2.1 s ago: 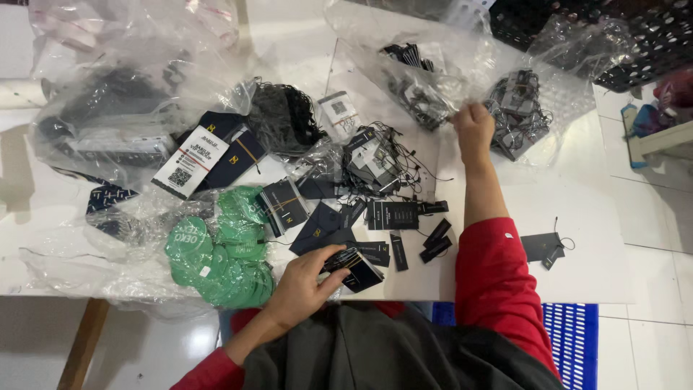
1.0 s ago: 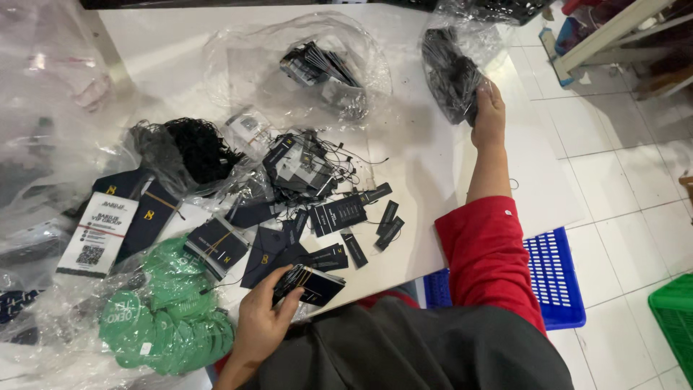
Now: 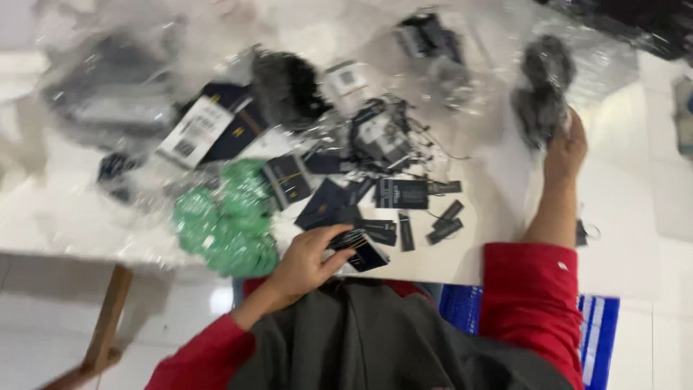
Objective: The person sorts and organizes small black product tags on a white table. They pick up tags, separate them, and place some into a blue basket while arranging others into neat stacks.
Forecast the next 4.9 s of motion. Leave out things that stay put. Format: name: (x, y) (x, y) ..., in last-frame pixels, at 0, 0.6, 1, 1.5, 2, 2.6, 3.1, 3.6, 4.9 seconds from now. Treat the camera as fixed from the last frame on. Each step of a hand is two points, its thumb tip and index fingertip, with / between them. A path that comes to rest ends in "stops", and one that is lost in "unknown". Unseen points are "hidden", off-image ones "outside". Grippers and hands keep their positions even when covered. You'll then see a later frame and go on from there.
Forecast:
rubber-banded stack of black tags: (361, 250) (349, 258) (352, 254) (353, 256) (355, 255) (355, 255) (357, 254) (394, 262) hidden
clear bag of strung tags: (544, 89) (530, 101) stops
clear bag of stacked tags: (435, 56) (435, 56) (432, 51) (446, 48) (448, 43) (436, 77) (430, 102) (469, 131) (491, 67)
left hand: (350, 255)/(347, 227) (344, 264)/(342, 235) (345, 261)/(341, 231) (346, 262)/(344, 233) (347, 261)/(345, 232) (346, 261)/(344, 232) (346, 256)/(344, 229) (374, 267)/(370, 246) (458, 31)/(460, 2)
right hand: (560, 126)/(563, 106) (524, 123)/(543, 101) (448, 37)/(444, 29) (429, 86)/(441, 96) (435, 64)/(442, 65) (466, 86)/(468, 79) (480, 103)/(487, 86) (517, 206)/(610, 179) (521, 107)/(533, 90)

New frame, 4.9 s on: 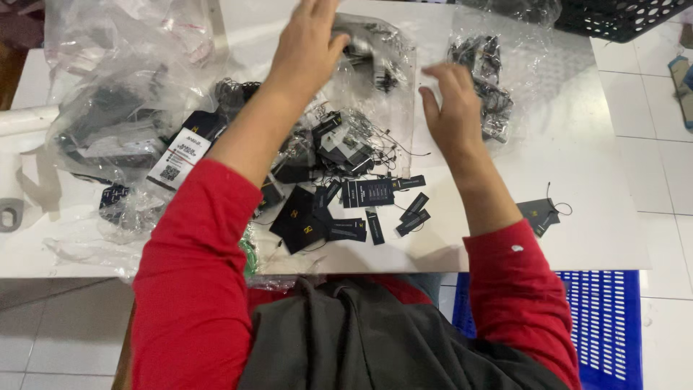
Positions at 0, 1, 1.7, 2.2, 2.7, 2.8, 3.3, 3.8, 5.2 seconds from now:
clear bag of stacked tags: (368, 56) (339, 55) stops
stack of white QR code tags: hidden hidden (153, 138) (158, 147) (161, 156) stops
rubber-banded stack of navy tags: (267, 195) (267, 195) (267, 195) (267, 195) (196, 159) (192, 160) (216, 171) stops
left hand: (345, 36)/(339, 14) (287, 111)/(296, 88) (155, 159)/(137, 143) (174, 162)/(164, 135) (224, 194)/(236, 179) (229, 200)/(233, 180) (257, 230)/(256, 212) (243, 212)/(247, 204) (242, 211)/(244, 207)
right hand: (420, 87)/(423, 69) (370, 143)/(371, 129) (374, 143)/(374, 130) (371, 142)/(372, 130) (374, 142)/(376, 135) (362, 146)/(361, 141) (340, 178)/(334, 170) (374, 146)/(370, 142) (394, 138)/(392, 131)

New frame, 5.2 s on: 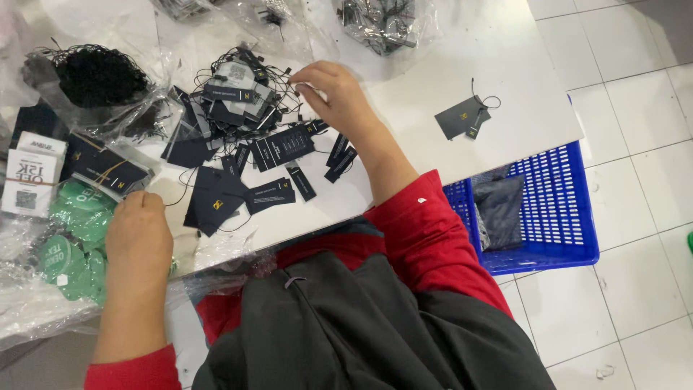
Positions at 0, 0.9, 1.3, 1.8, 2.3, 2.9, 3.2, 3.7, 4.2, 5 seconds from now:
dark hang tag with label and string: (461, 117) (461, 117) (463, 110) (509, 85) (447, 138) (423, 133) (423, 126) (403, 126) (407, 144) (340, 174)
left hand: (155, 214)/(157, 209) (382, 186)/(382, 181) (383, 190)/(384, 184) (417, 174)/(422, 147) (441, 164)/(448, 113) (413, 163)/(417, 113) (411, 161)/(418, 106) (398, 155)/(402, 104) (323, 151)/(323, 127) (200, 240)/(188, 216)
right hand: (303, 85)/(298, 77) (502, 77)/(502, 78) (499, 95)/(499, 97) (549, 62)/(544, 59) (481, 121)/(475, 116) (491, 126)/(485, 121) (503, 131)/(516, 95) (517, 102)/(507, 109) (494, 114)/(497, 105) (261, 226)/(252, 209)

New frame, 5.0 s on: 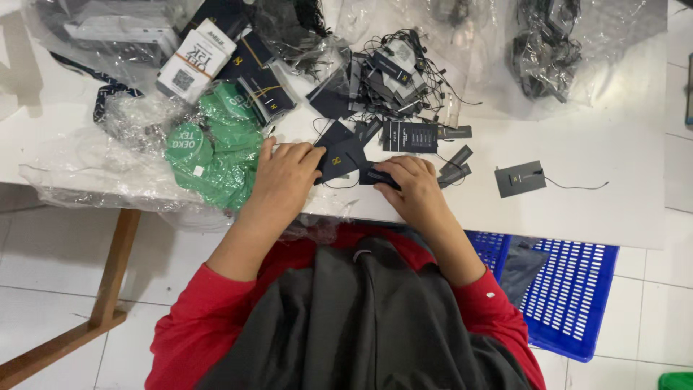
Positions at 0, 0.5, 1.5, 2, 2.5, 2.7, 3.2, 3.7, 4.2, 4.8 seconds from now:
navy tag with gold logo: (340, 159) (336, 161) (338, 148) (355, 128) (351, 153) (329, 151) (379, 127) (372, 145) (377, 163) (369, 162)
left hand: (320, 174)/(323, 148) (317, 176)/(319, 152) (336, 144)/(339, 119) (373, 147)/(374, 117) (346, 150)/(346, 141) (283, 144)/(276, 139) (292, 145)/(289, 136) (356, 159)/(358, 150) (355, 161)/(358, 147) (352, 159)/(347, 132)
right hand: (378, 187)/(379, 169) (356, 167)/(356, 136) (414, 101)/(414, 99) (424, 99)/(419, 96) (371, 148)/(359, 144) (334, 170)/(329, 139) (390, 113)/(368, 108) (389, 147)/(373, 120) (385, 155)/(386, 144) (375, 165)/(377, 148)

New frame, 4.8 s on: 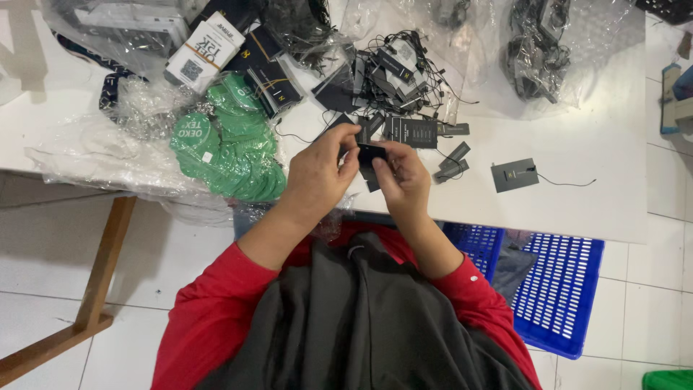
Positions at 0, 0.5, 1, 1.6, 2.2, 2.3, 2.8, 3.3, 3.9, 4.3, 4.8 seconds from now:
navy tag with gold logo: (371, 158) (353, 132) (356, 133) (360, 131) (349, 116) stops
strung set of black and QR tags: hidden (411, 84) (437, 67) (459, 77) (378, 129) (381, 132) (383, 135) (408, 131) (471, 170) (525, 168) (579, 179)
left hand: (358, 153)/(355, 126) (338, 123)/(333, 119) (336, 126)/(332, 120) (360, 129)/(355, 108) (379, 122)/(386, 116) (382, 127)/(390, 119) (383, 127)/(391, 119) (405, 149)/(406, 109) (476, 205)/(478, 142) (525, 196)/(538, 144) (570, 208)/(581, 161)
right hand: (377, 161)/(379, 144) (399, 97)/(415, 68) (460, 74)/(463, 67) (486, 90)/(495, 81) (427, 129)/(428, 118) (431, 125)/(431, 108) (406, 134)/(406, 118) (479, 94)/(473, 90) (555, 123)/(559, 120) (664, 152)/(662, 144) outside

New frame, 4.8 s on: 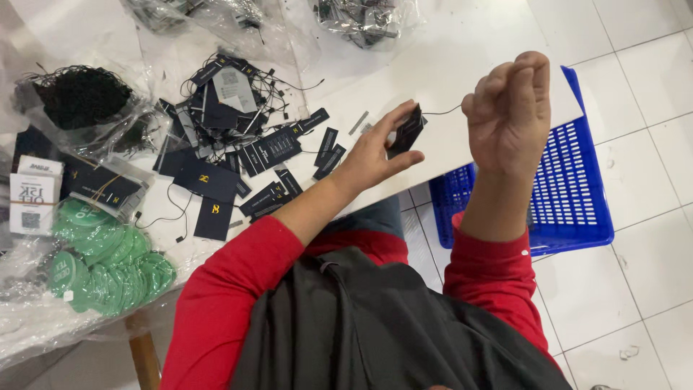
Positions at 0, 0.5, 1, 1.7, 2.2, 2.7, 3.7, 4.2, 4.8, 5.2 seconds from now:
strung set of black and QR tags: (405, 131) (392, 125) (384, 124) (388, 137) (378, 125) (380, 131) (382, 138) (383, 140) (433, 189) (426, 188)
left hand: (423, 159)/(413, 105) (410, 152)/(395, 96) (398, 142)/(387, 100) (388, 163)/(393, 113) (375, 134)/(383, 116) (373, 137)/(386, 122) (384, 161)/(388, 122) (396, 172)/(380, 107) (414, 194)/(405, 116) (416, 192)/(434, 160)
right hand: (520, 78)/(512, 75) (412, 123)/(415, 95) (412, 143)/(416, 124) (407, 145)/(409, 142) (398, 133)/(393, 118) (385, 145)/(388, 128) (395, 131)/(405, 117) (455, 103)/(460, 101) (508, 116)/(496, 113) (550, 87)/(543, 91)

